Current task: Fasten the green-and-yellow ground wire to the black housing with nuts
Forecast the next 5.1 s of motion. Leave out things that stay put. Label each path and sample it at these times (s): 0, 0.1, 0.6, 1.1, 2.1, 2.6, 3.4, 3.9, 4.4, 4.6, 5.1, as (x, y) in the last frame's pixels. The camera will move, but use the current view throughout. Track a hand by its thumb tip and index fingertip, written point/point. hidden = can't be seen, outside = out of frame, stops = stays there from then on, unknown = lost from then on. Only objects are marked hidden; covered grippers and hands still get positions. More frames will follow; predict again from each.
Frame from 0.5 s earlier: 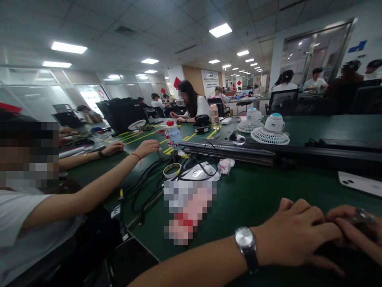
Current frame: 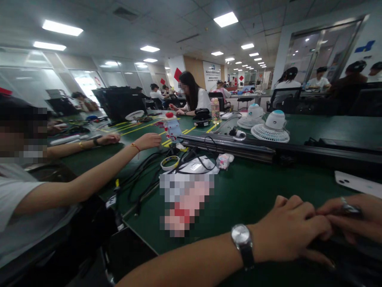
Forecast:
small silver wrench: (350, 209) (341, 203) (326, 181) (330, 188) (336, 195) (339, 196) (330, 191) (332, 186) (328, 190) stops
left hand: (332, 269)/(318, 234) (328, 262)/(317, 231) (328, 256)/(312, 216) (323, 256)/(309, 212) (312, 240)/(320, 213) (322, 256)/(317, 211) (329, 260)/(321, 210) (332, 264)/(320, 210) (315, 249)/(322, 210) (316, 242)/(324, 211) (329, 261)/(321, 209)
right hand: (318, 214)/(312, 224) (320, 214)/(314, 223) (317, 190)/(320, 202) (316, 194)/(316, 205) (320, 201)/(321, 211) (318, 205)/(319, 210) (318, 204)/(318, 212) (317, 197)/(317, 207) (317, 199)/(316, 207) stops

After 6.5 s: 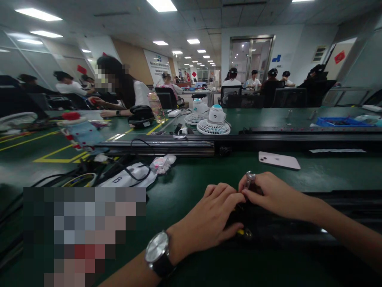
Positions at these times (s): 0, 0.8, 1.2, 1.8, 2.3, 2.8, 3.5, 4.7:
small silver wrench: (249, 179) (253, 178) (251, 175) (248, 175) (242, 174) (238, 178) (236, 179) (233, 184)
left hand: (242, 227)/(246, 204) (245, 228)/(245, 207) (230, 210)/(239, 202) (231, 210)/(241, 202) (229, 208)/(238, 200) (225, 201)/(232, 193) (226, 200)/(235, 195) (222, 188)/(236, 174)
right hand: (245, 191)/(242, 198) (246, 189)/(244, 195) (245, 187)/(243, 191) (244, 187)/(241, 192) (239, 184)/(243, 197) (236, 189)/(241, 203) (236, 189)/(241, 203) (235, 192)/(236, 201)

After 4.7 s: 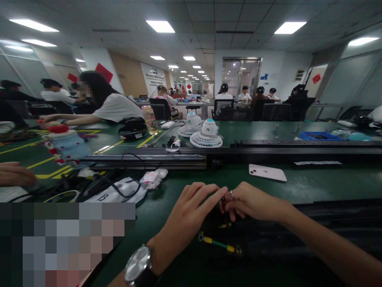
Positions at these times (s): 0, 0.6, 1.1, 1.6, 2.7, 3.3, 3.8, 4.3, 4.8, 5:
small silver wrench: (224, 201) hidden hidden hidden (230, 183) (236, 182) (238, 183) (236, 192) (237, 193) (240, 196)
left hand: (213, 206)/(226, 191) (220, 203)/(225, 199) (224, 197)/(221, 200) (220, 197)/(220, 200) (237, 249)/(238, 240) (236, 248)/(235, 235) (231, 242)/(232, 227) (229, 244)/(231, 242) (228, 247)/(226, 246) (225, 241)/(226, 243)
right hand: (226, 209)/(227, 218) (228, 207)/(226, 219) (227, 218)/(229, 220) (223, 206)/(228, 212) (228, 191)/(227, 201) (233, 189)/(231, 195) (235, 192)/(234, 201) (232, 202)/(231, 208) (232, 203)/(231, 210) (234, 208)/(234, 213)

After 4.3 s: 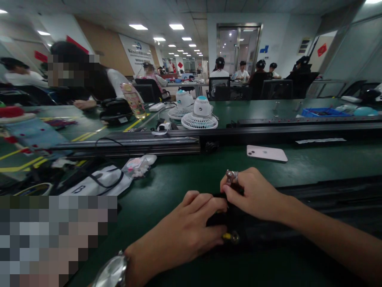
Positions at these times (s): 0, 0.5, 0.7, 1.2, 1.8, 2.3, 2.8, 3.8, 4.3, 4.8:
small silver wrench: (230, 178) (231, 179) (234, 182) (243, 183) (236, 176) (235, 177) (236, 179) (237, 179) (231, 179) (229, 185)
left hand: (221, 235)/(225, 233) (221, 239)/(218, 237) (217, 233)/(218, 234) (214, 225)/(230, 227) (226, 232)/(247, 236) (226, 236)/(241, 246) (227, 239)/(241, 243) (225, 241)/(235, 245) (225, 243)/(239, 246) (225, 244)/(238, 247)
right hand: (225, 189)/(224, 196) (225, 191)/(224, 198) (228, 195)/(227, 201) (232, 203)/(229, 203) (227, 192)/(226, 196) (229, 192)/(225, 195) (230, 193)/(227, 196) (231, 195)/(230, 200) (230, 190)/(225, 198) (227, 197)/(226, 209)

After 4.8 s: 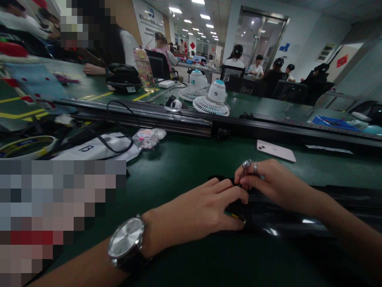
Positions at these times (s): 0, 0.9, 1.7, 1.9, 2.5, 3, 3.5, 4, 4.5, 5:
small silver wrench: (245, 168) (251, 171) (252, 168) (252, 167) (257, 169) stops
right hand: (241, 179)/(239, 189) (244, 183)/(239, 190) (247, 181)/(237, 183) (248, 180)/(238, 183) (243, 180)/(241, 186) (241, 177)/(243, 186) (241, 175)/(249, 192) (240, 175)/(246, 192) (240, 174)/(247, 192) (240, 174)/(250, 195)

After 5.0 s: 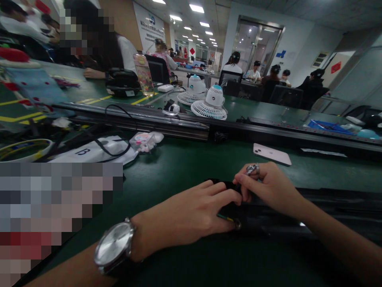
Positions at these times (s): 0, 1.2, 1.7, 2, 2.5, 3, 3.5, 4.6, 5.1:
small silver wrench: (251, 171) (250, 170) (250, 169) (250, 169) (250, 167) (246, 171) (242, 176) (239, 177) (239, 170)
left hand: (226, 225)/(239, 228) (229, 221)/(245, 225) (226, 217)/(245, 221) (216, 204)/(222, 210) (215, 207)/(221, 211) (215, 206)/(222, 209) (213, 208)/(219, 211) (207, 213)/(215, 213) (205, 212)/(213, 212)
right hand: (235, 177)/(245, 199) (236, 176)/(239, 189) (236, 175)/(242, 192) (236, 176)/(238, 188) (237, 174)/(232, 178) (239, 173)/(236, 177) (239, 171)/(237, 177) (237, 173)/(235, 181) (237, 170)/(231, 180)

